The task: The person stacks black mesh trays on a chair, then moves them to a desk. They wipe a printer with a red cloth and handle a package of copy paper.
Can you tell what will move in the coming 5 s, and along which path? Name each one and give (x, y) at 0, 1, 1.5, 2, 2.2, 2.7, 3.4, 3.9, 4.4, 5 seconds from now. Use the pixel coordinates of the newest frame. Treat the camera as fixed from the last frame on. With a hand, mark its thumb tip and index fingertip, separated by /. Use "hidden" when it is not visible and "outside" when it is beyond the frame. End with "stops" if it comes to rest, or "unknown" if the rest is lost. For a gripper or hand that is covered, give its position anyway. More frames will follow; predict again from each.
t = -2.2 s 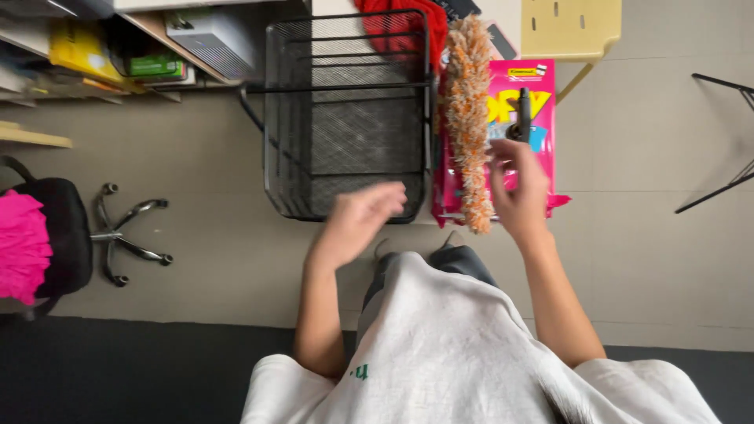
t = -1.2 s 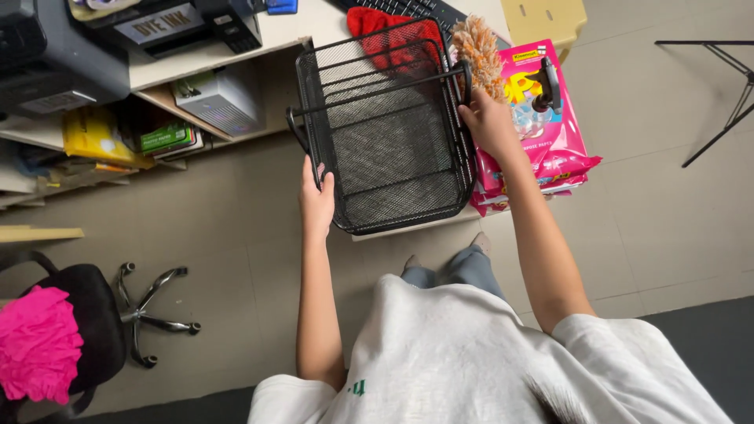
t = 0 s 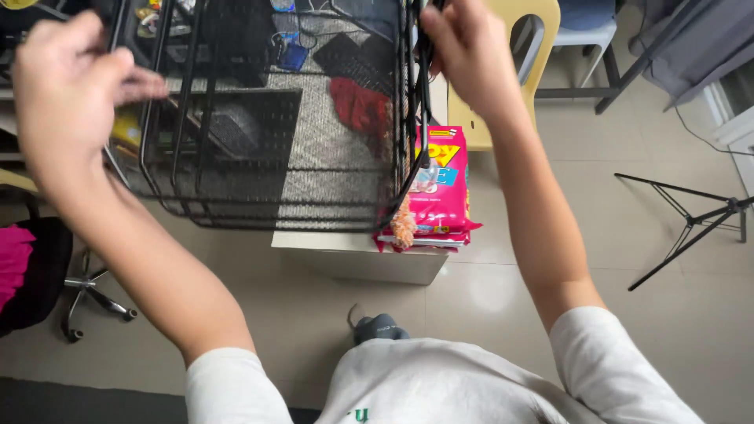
black mesh stacked tray: (269, 106) outside (529, 81) (499, 98) (496, 102) (504, 80) (494, 97) stops
orange and white fluffy duster: (401, 188) (401, 188) (401, 188) (401, 188) (401, 188) (401, 188) (401, 188) (375, 159) (322, 171) (326, 173)
clear spray bottle with black nozzle: (422, 171) (422, 171) (422, 171) (422, 171) (422, 171) (422, 171) (422, 171) (397, 181) (333, 182) (339, 173)
left hand: (119, 55)/(108, 45) outside (497, 55)/(493, 48) (469, 89)/(463, 75) (464, 92)/(458, 81) (496, 83)/(485, 69) (425, 181)/(419, 173) (384, 221)/(367, 198) (318, 220)/(308, 200) (300, 230)/(305, 206)
right hand: (425, 18)/(436, 22) outside (604, 30)/(609, 30) (554, 60)/(555, 61) (549, 65)/(550, 66) (550, 68)/(557, 50) (453, 186)/(441, 159) (396, 201)/(396, 166) (336, 200)/(333, 169) (324, 197)/(347, 181)

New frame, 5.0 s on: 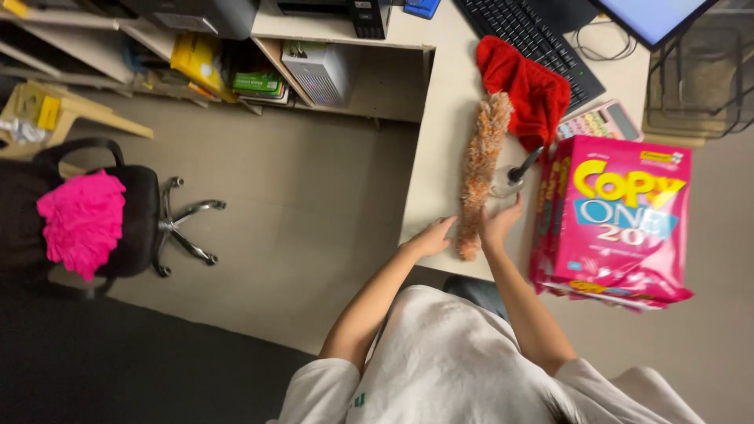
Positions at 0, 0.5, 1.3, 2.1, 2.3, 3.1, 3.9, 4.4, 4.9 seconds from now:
clear spray bottle with black nozzle: (509, 180) (531, 177) stops
yellow basket of stationery: hidden hidden outside outside outside (416, 123) (456, 126) stops
red cloth: (527, 88) (527, 88) (527, 88) (527, 88) (527, 88) (527, 88) (527, 88) (527, 66) outside
left hand: (447, 241)/(455, 213) (385, 161)/(390, 146) outside (278, 6)/outside (281, 18)/(286, 5) (364, 144)/(374, 131) (407, 183)/(411, 189) (407, 137)/(413, 141) outside
right hand: (481, 206)/(519, 193) (382, 151)/(389, 133) outside outside (347, 25)/(354, 29) (420, 174)/(425, 178) (491, 141)/(500, 132) (589, 73)/(592, 76) outside

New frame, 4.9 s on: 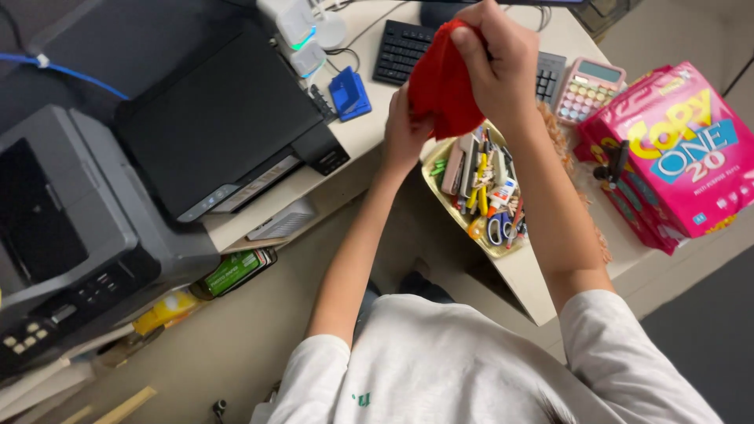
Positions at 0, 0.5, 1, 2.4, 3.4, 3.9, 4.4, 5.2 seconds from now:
red cloth: (445, 80) (252, 116) (189, 87) (160, 131) (195, 51) stops
gray printer paper support flap: hidden hidden hidden hidden (194, 64) (191, 67) (160, 57) (156, 44)
left hand: (440, 115)/(406, 72) (243, 133)/(212, 105) (156, 166)/(126, 161) (152, 174)/(140, 159) (188, 70)/(188, 80) (180, 63)/(176, 68) (148, 65)/(134, 54) (161, 90)/(153, 88)
right hand: (467, 27)/(469, 27) (267, 99)/(256, 56) (187, 99)/(178, 67) (205, 176)/(189, 145) (207, 63)/(191, 45) (195, 55)/(199, 51) (174, 40)/(173, 28) (240, 92)/(217, 44)

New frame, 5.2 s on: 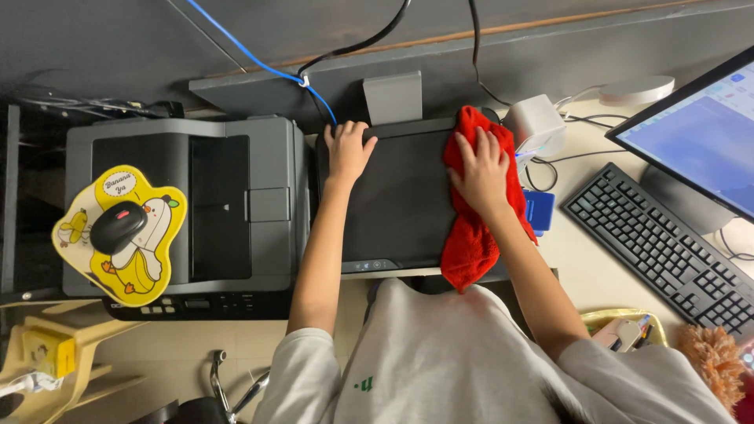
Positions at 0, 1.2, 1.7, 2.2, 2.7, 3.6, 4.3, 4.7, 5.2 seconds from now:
red cloth: (481, 200) (448, 174) (383, 175) (447, 182) (497, 245) (650, 286) (651, 302) stops
left hand: (372, 135)/(365, 130) (341, 155)/(341, 145) (334, 157)/(328, 142) (348, 171)/(336, 152) (468, 283)/(476, 233) (625, 313)/(645, 287) (686, 421)/(691, 420) outside outside
right hand: (446, 178)/(457, 134) (418, 151)/(426, 122) (350, 174)/(339, 151) (436, 152)/(433, 134) (478, 228)/(484, 215) outside/(685, 415) outside outside outside

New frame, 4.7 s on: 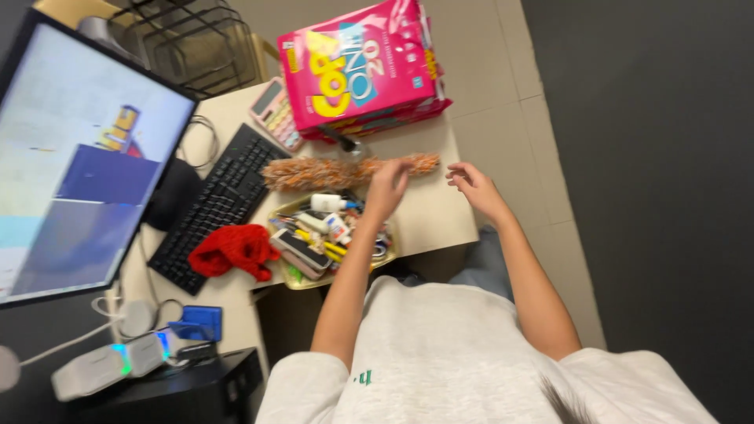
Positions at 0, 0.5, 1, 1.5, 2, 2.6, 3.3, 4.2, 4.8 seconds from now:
pink package of copy paper: (357, 68) (357, 68) (350, 65) (346, 64) (350, 62) (357, 57) (353, 54) (348, 61) (352, 45)
left hand: (405, 170)/(408, 162) (443, 76)/(414, 58) (430, 79)/(408, 61) (425, 90)/(409, 83) (430, 92)/(424, 97) (431, 93)/(427, 94) (424, 94)/(419, 96) (398, 104)/(395, 110) (383, 85)/(378, 85)
right hand: (454, 176)/(448, 167) (579, 89)/(566, 87) (498, 44)/(485, 46) (429, 62)/(414, 69) (436, 67)/(430, 73) (430, 69)/(425, 72) (422, 81)/(413, 79) (377, 41)/(370, 52) outside

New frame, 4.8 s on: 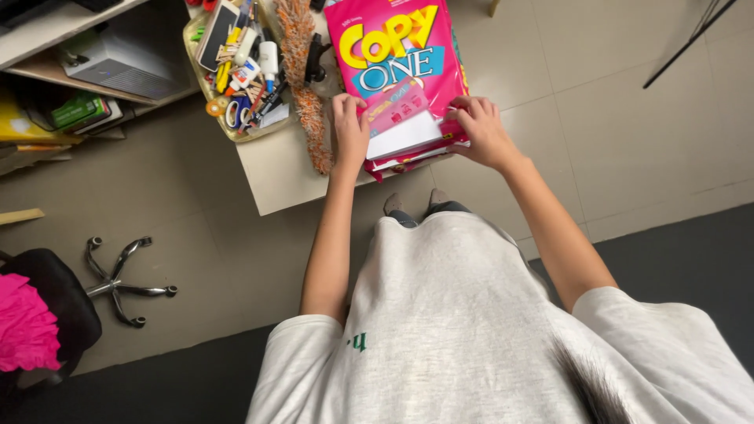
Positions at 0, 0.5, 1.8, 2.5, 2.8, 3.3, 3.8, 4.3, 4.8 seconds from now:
left hand: (365, 113)/(361, 107) (451, 141)/(457, 122) (430, 88)/(466, 68) (522, 73)/(554, 68) (414, 120)/(423, 109) (379, 161)/(360, 152) (372, 160)/(361, 152) (362, 156)/(364, 151) (366, 159)/(358, 149)
right hand: (451, 151)/(447, 119) (469, 128)/(468, 119) (470, 118)/(459, 89) (534, 112)/(521, 80) (504, 125)/(498, 116) (461, 148)/(468, 120) (471, 136)/(466, 121) (472, 116)/(468, 121) (473, 123)/(468, 121)

